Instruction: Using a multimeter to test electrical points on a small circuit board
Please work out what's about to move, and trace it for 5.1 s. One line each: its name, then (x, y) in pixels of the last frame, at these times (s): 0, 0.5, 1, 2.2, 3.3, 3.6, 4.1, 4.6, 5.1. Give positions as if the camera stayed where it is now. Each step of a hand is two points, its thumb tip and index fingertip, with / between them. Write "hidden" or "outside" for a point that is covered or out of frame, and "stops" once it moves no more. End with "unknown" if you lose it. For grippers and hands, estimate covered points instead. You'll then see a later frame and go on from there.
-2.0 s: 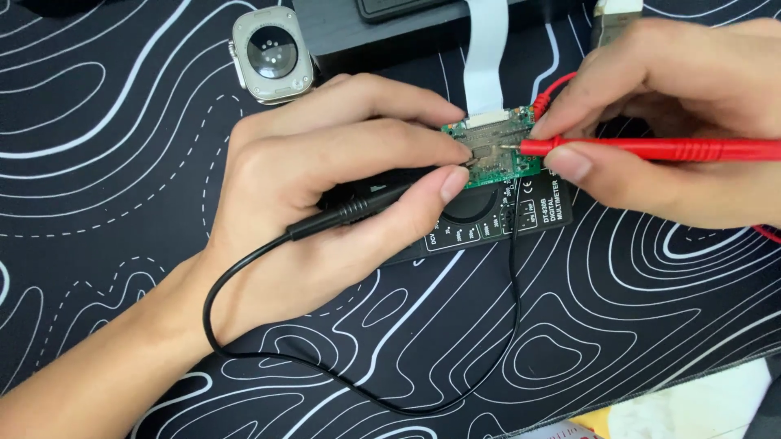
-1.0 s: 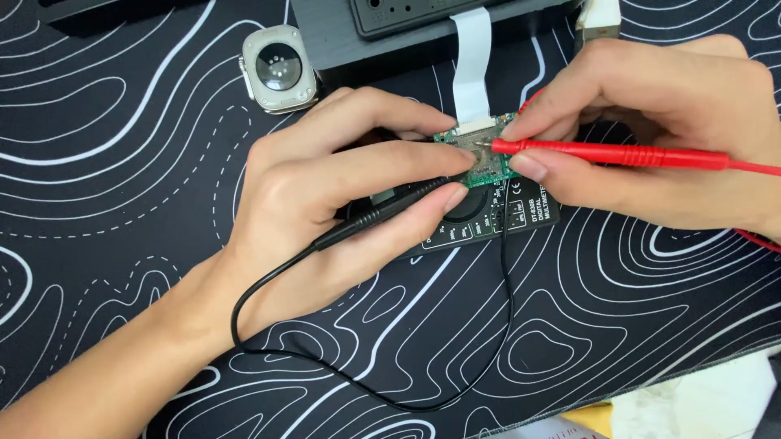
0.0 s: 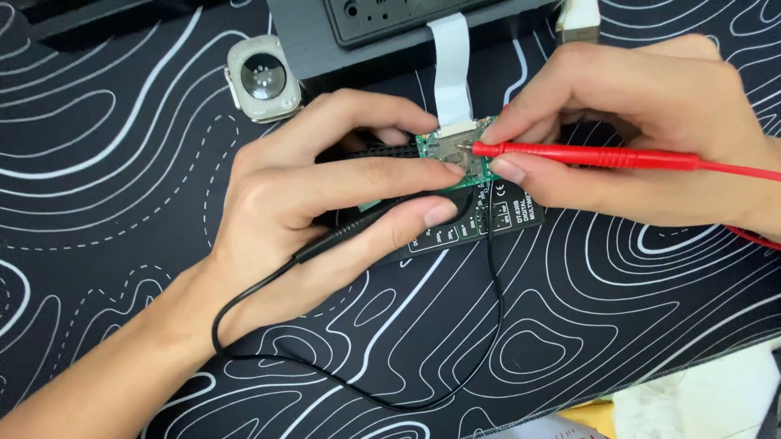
red multimeter probe: (583, 155) (581, 155) (604, 140) (607, 171) (616, 116) (587, 110) (581, 116) (589, 106) (588, 112)
left hand: (439, 205)/(460, 173) (431, 196)/(449, 167) (429, 199)/(443, 178) (430, 198)/(443, 175) (430, 195)/(438, 180) (435, 195)/(441, 178) (435, 194)/(441, 177) (432, 191)/(436, 179) (435, 192)/(442, 176)
right hand: (500, 171)/(488, 138) (502, 170)/(487, 137) (516, 162)/(514, 138) (520, 168)/(516, 152) (518, 145)/(535, 109) (514, 142)/(517, 110) (507, 142)/(506, 105) (512, 128)/(511, 101) (510, 136)/(508, 107)

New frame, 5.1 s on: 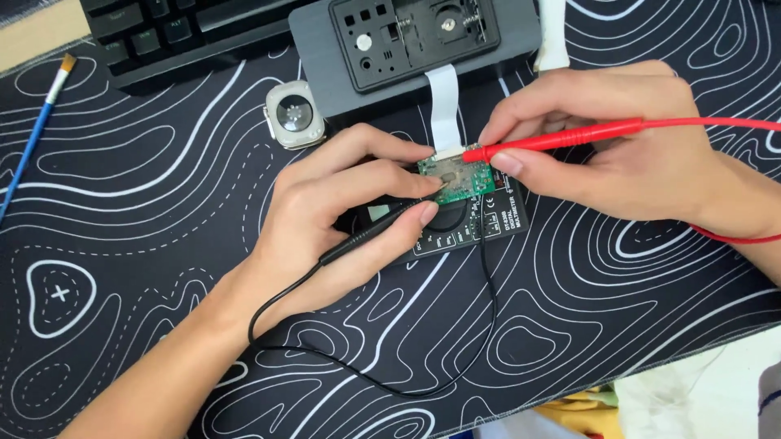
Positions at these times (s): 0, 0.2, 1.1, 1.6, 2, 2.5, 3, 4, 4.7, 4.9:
red multimeter probe: (553, 140) (554, 143) (560, 139) (556, 140) (557, 146) (590, 152) (566, 163) (574, 136) (569, 141) (568, 164)
right hand: (491, 160)/(490, 137) (493, 160)/(491, 134) (497, 158)/(495, 134) (495, 160)/(492, 132) (497, 161)/(493, 138) (518, 157)/(518, 148) (500, 168)/(500, 150) (504, 153)/(503, 131) (499, 160)/(498, 137) (499, 164)/(500, 154)

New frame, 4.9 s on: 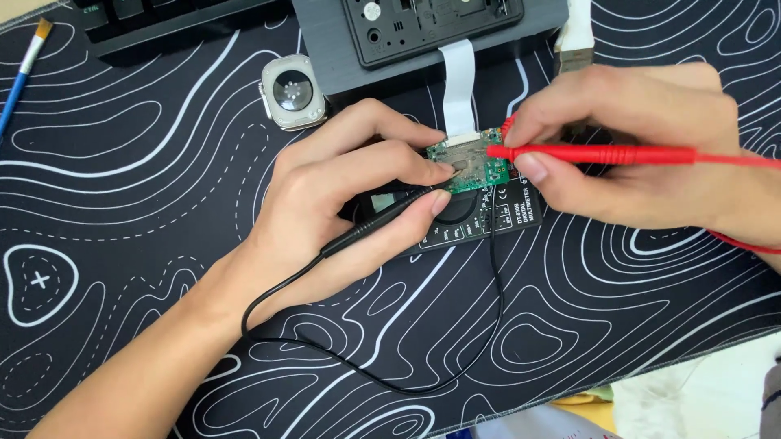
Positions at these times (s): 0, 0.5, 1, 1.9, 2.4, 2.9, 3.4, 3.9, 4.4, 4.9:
red multimeter probe: (589, 154) (575, 169) (560, 178) (586, 166) (578, 173) (584, 169) (591, 159) (582, 173) (592, 163) (590, 160)
right hand: (514, 152)/(515, 141) (506, 164)/(506, 151) (493, 177)/(487, 163) (507, 166)/(515, 158) (497, 175)/(507, 167) (506, 166)/(511, 167) (507, 158)/(516, 156) (509, 167)/(512, 173) stops

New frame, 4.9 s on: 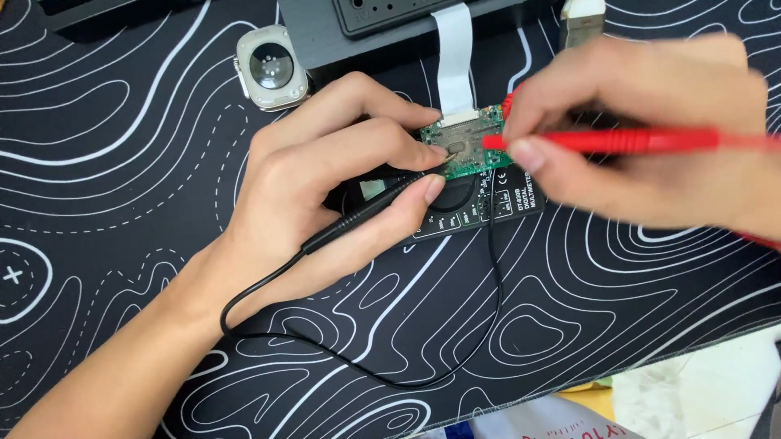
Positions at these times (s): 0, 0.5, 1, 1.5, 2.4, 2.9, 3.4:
red multimeter probe: (599, 141) (590, 182) (596, 185) (590, 197) (595, 182) stops
right hand: (515, 152)/(511, 158) (516, 174)/(513, 182) (537, 180)/(541, 194) (533, 192)/(545, 207) (519, 183)/(523, 199) (515, 173)/(516, 170) (518, 176)/(518, 179)

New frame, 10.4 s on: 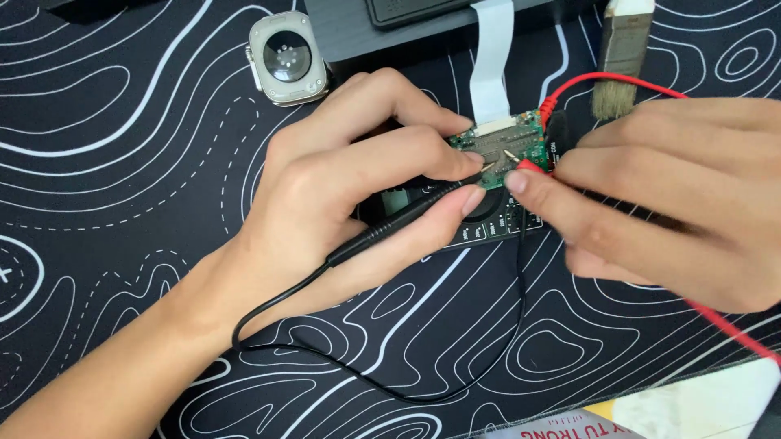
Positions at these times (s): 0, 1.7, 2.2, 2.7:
right hand: (558, 220)/(517, 182) (568, 223)/(540, 198) unknown

